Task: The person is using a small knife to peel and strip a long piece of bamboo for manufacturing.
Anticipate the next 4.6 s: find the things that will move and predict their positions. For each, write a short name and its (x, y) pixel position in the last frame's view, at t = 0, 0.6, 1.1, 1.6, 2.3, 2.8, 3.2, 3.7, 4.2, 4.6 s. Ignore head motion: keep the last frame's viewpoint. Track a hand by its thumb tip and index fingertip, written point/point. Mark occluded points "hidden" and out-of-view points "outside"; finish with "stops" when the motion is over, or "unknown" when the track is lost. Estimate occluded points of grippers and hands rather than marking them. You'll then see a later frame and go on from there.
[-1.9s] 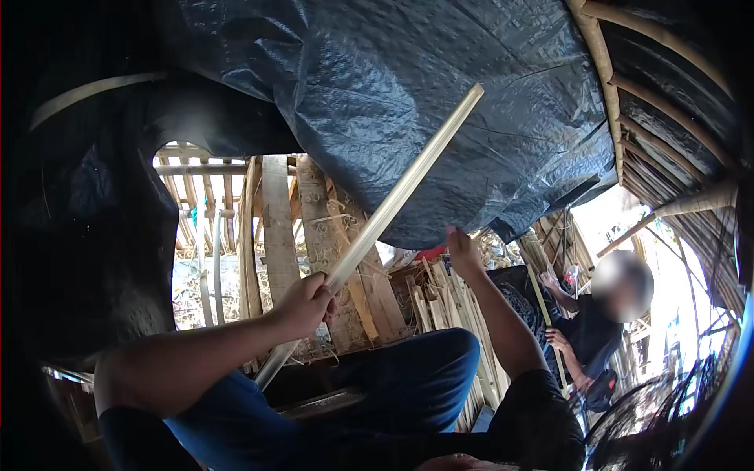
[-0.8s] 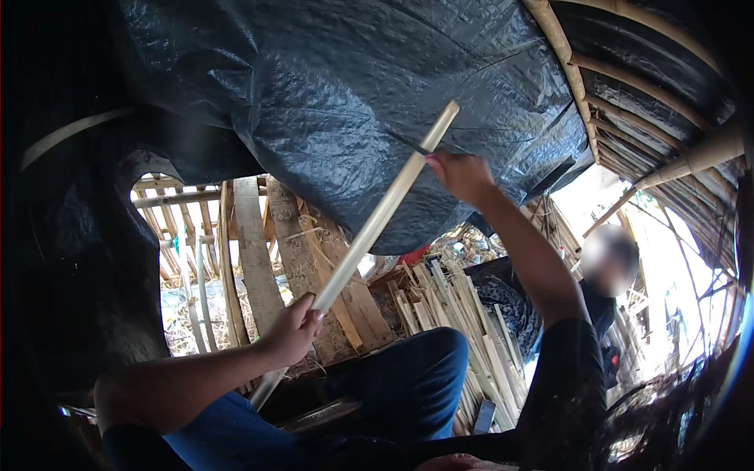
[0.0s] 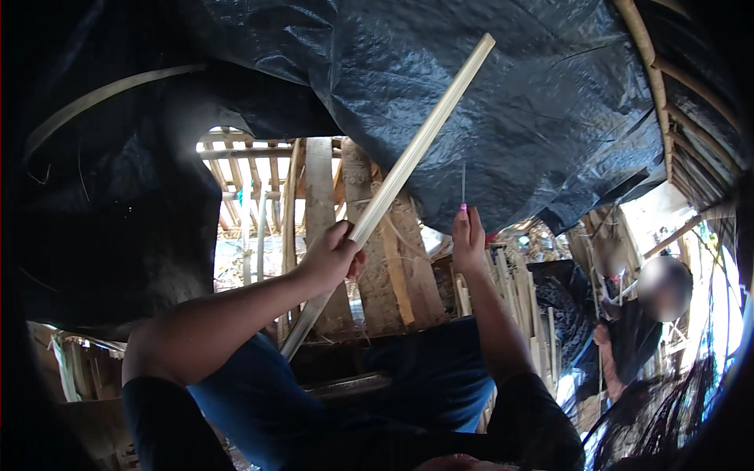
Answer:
long pale bamboo strip: (386, 195) (414, 224) (408, 232) (394, 221) (399, 226) (395, 226) (394, 227) (393, 225) (387, 224) (402, 210)
small pink-handled knife: (464, 206) (426, 235) (418, 239) (420, 236) (385, 259) (383, 257) (384, 260) (387, 254) (389, 247) (488, 217)
left hand: (354, 242)/(362, 241) (397, 244)/(392, 245) (342, 246)/(331, 227) (363, 273)/(357, 287) (379, 259)/(375, 276) (374, 252)/(370, 274) (378, 255)/(370, 274) (386, 261)/(375, 268) (378, 264)/(376, 254) (376, 264)/(372, 260)
right hand: (465, 212)/(459, 218) (418, 240)/(425, 232) (415, 245)/(419, 230) (413, 245)/(418, 236) (389, 273)/(396, 267) (384, 271)/(397, 269) (387, 273)/(398, 271) (390, 266)/(400, 263) (391, 256)/(405, 251) (483, 216)/(480, 225)

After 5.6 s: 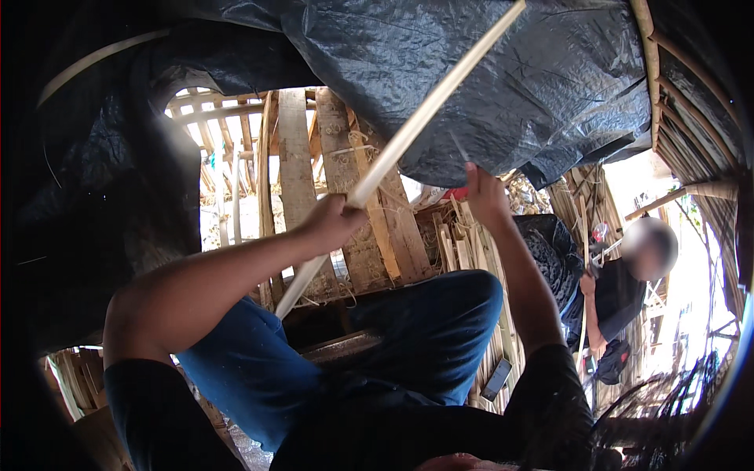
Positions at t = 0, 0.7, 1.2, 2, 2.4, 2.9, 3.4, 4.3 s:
long pale bamboo strip: (395, 150) (390, 153) (406, 150) (374, 166) (363, 177) (358, 181) (355, 182) (361, 177)
small pink-handled knife: (469, 166) (378, 207) (497, 164) (376, 210) (367, 208) (385, 178) (371, 192) (408, 151)
left hand: (367, 217)/(356, 223) (366, 220)/(370, 213) (365, 227)/(359, 219) (359, 216)/(350, 227) (358, 215)/(355, 226) (357, 214)/(351, 221) stops
right hand: (466, 171)/(469, 173) (372, 215)/(392, 210) (477, 170)/(474, 180) (386, 214)/(392, 205) (374, 215)/(388, 212) (383, 195)/(399, 200) (374, 200)/(390, 204) (399, 168)/(413, 172)

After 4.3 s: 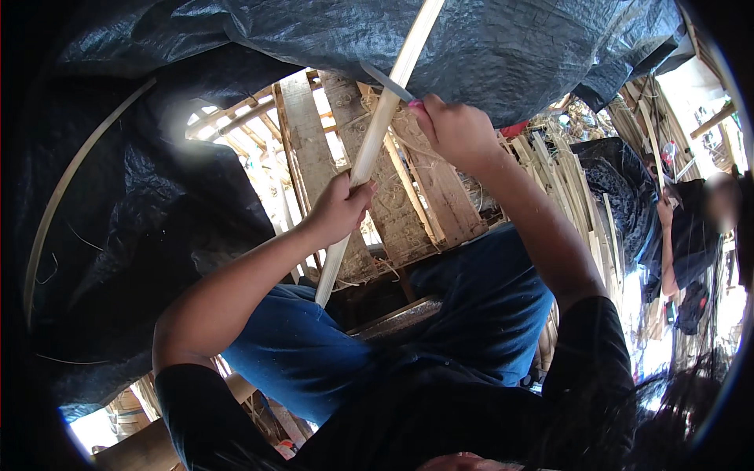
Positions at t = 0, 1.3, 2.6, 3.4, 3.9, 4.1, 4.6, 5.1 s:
long pale bamboo strip: (372, 144) (385, 116) (380, 112) (390, 115) stops
small pink-handled knife: (412, 102) (451, 27) (489, 70) (447, 77) (448, 75) (441, 82) (445, 68) (442, 75)
left hand: (374, 187)/(369, 192) (372, 189)/(368, 197) (369, 201)/(364, 195) (380, 212)/(374, 203) (375, 212)/(369, 203) (374, 212)/(369, 201) (382, 213)/(371, 201) (381, 214)/(373, 203)
right hand: (407, 124)/(427, 124) (446, 37)/(461, 53) (491, 85)/(490, 81) (450, 81)/(455, 91) (446, 81)/(450, 94) (443, 85)/(443, 100) (444, 72)/(439, 90) (445, 71)/(439, 91)

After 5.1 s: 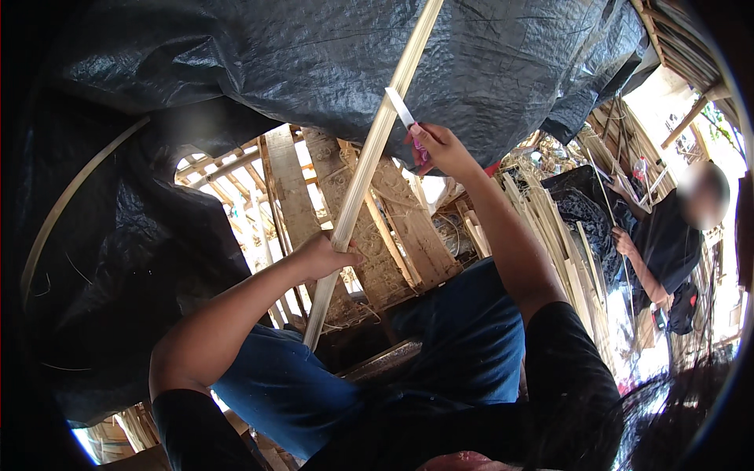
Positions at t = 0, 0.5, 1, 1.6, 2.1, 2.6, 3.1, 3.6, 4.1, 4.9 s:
small pink-handled knife: (412, 127) (411, 129) (415, 122) (403, 144) (398, 164) (399, 156) (411, 134) (396, 158) stops
left hand: (360, 261)/(353, 250) (360, 260)/(353, 248) (359, 261)/(353, 249) (358, 260)/(352, 249) (357, 262)/(352, 250) (347, 271)/(337, 258) (331, 230)/(330, 221) (347, 227)/(343, 228) (353, 256)/(342, 255) (348, 260)/(333, 266)
right hand: (416, 123)/(411, 142) (411, 127)/(409, 147) (414, 126)/(413, 145) (405, 141)/(404, 159) (403, 152)/(400, 165) (402, 159)/(403, 170) (410, 141)/(417, 147) (396, 167)/(410, 162) (394, 169)/(408, 165) (391, 170)/(407, 165)

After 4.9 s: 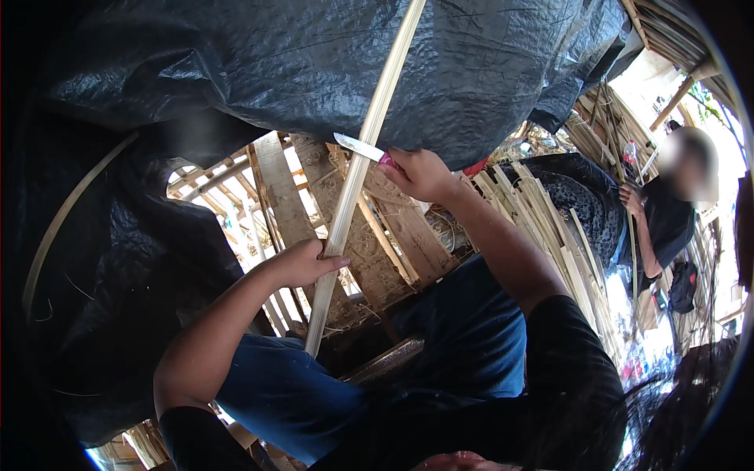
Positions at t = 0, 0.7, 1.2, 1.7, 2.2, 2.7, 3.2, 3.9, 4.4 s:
long pale bamboo strip: (356, 174) (354, 176) (360, 165) (351, 157) (344, 157) (352, 171) (350, 171) (350, 165) (343, 166)
small pink-handled knife: (383, 158) (382, 159) (381, 152) (349, 200) (362, 174) (362, 175) (358, 191) (389, 110) (367, 149)
left hand: (345, 263)/(331, 270) (346, 262)/(330, 263) (353, 251)/(361, 258) (345, 241)/(352, 250) (339, 242)/(346, 251) (352, 244)/(359, 256) (345, 251)/(358, 254) (343, 251)/(354, 258) (343, 241)/(352, 249)
right hand: (381, 170)/(397, 164) (380, 171)/(395, 166) (382, 162)/(394, 154) (349, 215)/(365, 207) (356, 196)/(376, 197) (364, 198)/(380, 188) (362, 187)/(385, 183) (374, 134)/(397, 141) (362, 157)/(387, 153)

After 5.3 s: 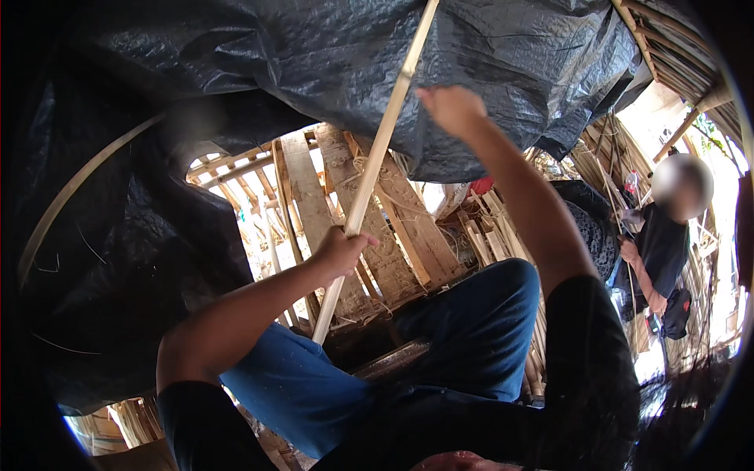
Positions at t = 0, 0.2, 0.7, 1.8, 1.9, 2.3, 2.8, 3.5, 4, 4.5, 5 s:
long pale bamboo strip: (372, 168) (380, 164) (385, 168) (395, 155) (388, 149) (394, 151) (404, 165) (386, 144) (391, 134) (386, 146) (383, 146)
small pink-handled knife: (421, 91) (466, 83) (453, 102) (506, 74) (509, 75) (496, 95) (437, 56) (431, 108) (447, 50) (450, 61) (452, 41)
left hand: (366, 233)/(373, 245) (361, 249)/(376, 255) (368, 224)/(376, 232) (379, 221)/(382, 221) (375, 220)/(376, 219) (386, 229)/(373, 214) (400, 243)/(377, 204) (374, 225)/(370, 219) (365, 231)/(372, 231) (362, 236)/(367, 237) (359, 232)/(365, 233)
right hand: (417, 100)/(435, 110) (462, 81)/(479, 94) (461, 104)/(463, 112) (509, 86)/(521, 88) (510, 83)/(525, 86) (481, 94)/(504, 97) (445, 65)/(467, 64) (438, 117)/(454, 107) (452, 63)/(466, 60) (454, 63)/(472, 65) (458, 44)/(474, 51)

